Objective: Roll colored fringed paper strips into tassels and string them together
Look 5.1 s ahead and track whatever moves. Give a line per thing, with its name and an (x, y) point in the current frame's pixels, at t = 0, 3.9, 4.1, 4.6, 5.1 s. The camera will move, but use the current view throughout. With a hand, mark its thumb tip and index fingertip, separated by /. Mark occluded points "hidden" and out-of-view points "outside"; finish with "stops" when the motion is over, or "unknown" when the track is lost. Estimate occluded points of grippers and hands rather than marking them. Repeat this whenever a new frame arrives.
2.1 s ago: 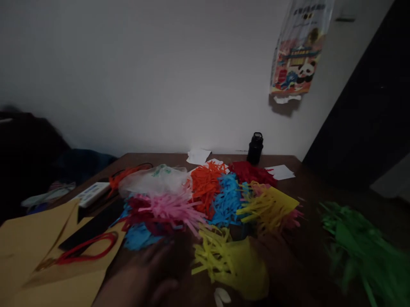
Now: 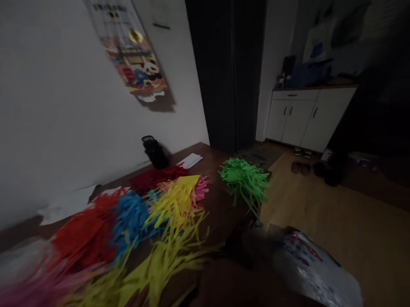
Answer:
yellow fringed paper strip: (151, 273) (144, 297) outside outside (130, 305)

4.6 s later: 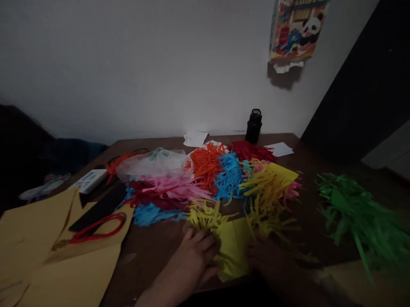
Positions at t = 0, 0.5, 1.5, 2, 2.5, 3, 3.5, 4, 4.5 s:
yellow fringed paper strip: (233, 246) (231, 237) (230, 251) (235, 241) (236, 239) (234, 238) (233, 241) (228, 240) (227, 242)
left hand: (224, 268)/(222, 255) (231, 280)/(238, 269) (196, 242)/(192, 232) (217, 261)/(225, 266) (219, 238)/(218, 238) (223, 246)/(229, 235) (218, 252)/(225, 250) (208, 242)/(210, 241) (218, 249)/(224, 245)
right hand: (254, 260)/(243, 262) (250, 262)/(238, 263) (249, 258)/(238, 256) (251, 255)/(244, 256) (253, 226)/(250, 223) (244, 245)/(241, 255) (247, 242)/(247, 250) (242, 223)/(245, 232) (235, 240)/(234, 246)

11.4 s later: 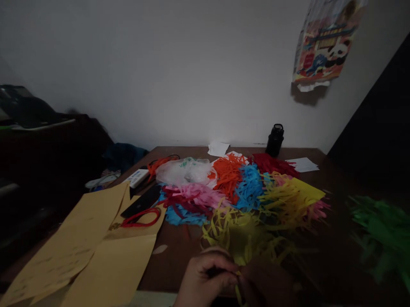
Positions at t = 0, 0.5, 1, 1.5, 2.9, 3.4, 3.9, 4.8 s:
yellow fringed paper strip: (238, 277) (246, 297) (244, 288) (245, 287) (241, 293) (188, 205) stops
yellow fringed paper strip: (245, 239) (245, 239) (245, 239) (245, 239) (245, 239) (240, 241) (245, 246) (252, 255)
left hand: (241, 279)/(237, 274) (247, 297)/(244, 297) (244, 288)/(243, 295) (241, 285)/(242, 293) unknown

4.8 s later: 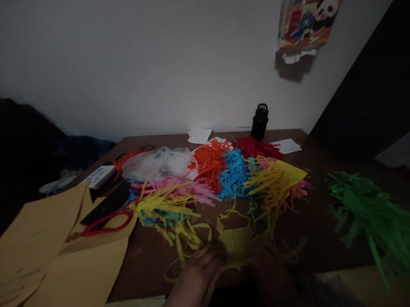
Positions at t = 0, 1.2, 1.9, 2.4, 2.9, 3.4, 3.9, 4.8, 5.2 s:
yellow fringed paper strip: (236, 245) (232, 242) (216, 276) (223, 292) (225, 232) (237, 252) stops
left hand: (218, 267)/(228, 268) (218, 242)/(220, 234) unknown
right hand: (258, 266)/(245, 266) (233, 265)/(235, 260) outside/(223, 306) (237, 267)/(237, 284) (266, 243)/(249, 240) (249, 267)/(243, 257) (253, 238)/(240, 233) (250, 241)/(240, 224) (252, 256)/(243, 254)

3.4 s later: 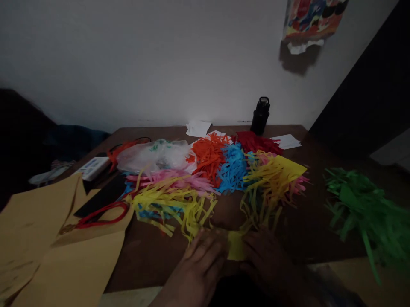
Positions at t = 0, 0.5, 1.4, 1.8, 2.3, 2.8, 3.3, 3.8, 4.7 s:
yellow fringed paper strip: (236, 245) (238, 247) (238, 247) (236, 246) (234, 256) (232, 255) (232, 254) (234, 267) (234, 273)
left hand: (212, 268)/(230, 252) (226, 277)/(235, 255) (226, 278)/(234, 256) (225, 278)/(235, 255) (217, 279)/(227, 260) (214, 258)/(216, 264) (217, 248)/(222, 250) (215, 275)/(224, 273) (216, 280)/(225, 277)
right hand: (247, 259)/(241, 249) (251, 232)/(239, 226) (248, 234)/(239, 218) (250, 249)/(241, 246) (248, 275)/(243, 261) (252, 257)/(247, 256) (250, 246)/(242, 247) (255, 270)/(246, 271) (255, 273)/(247, 277)

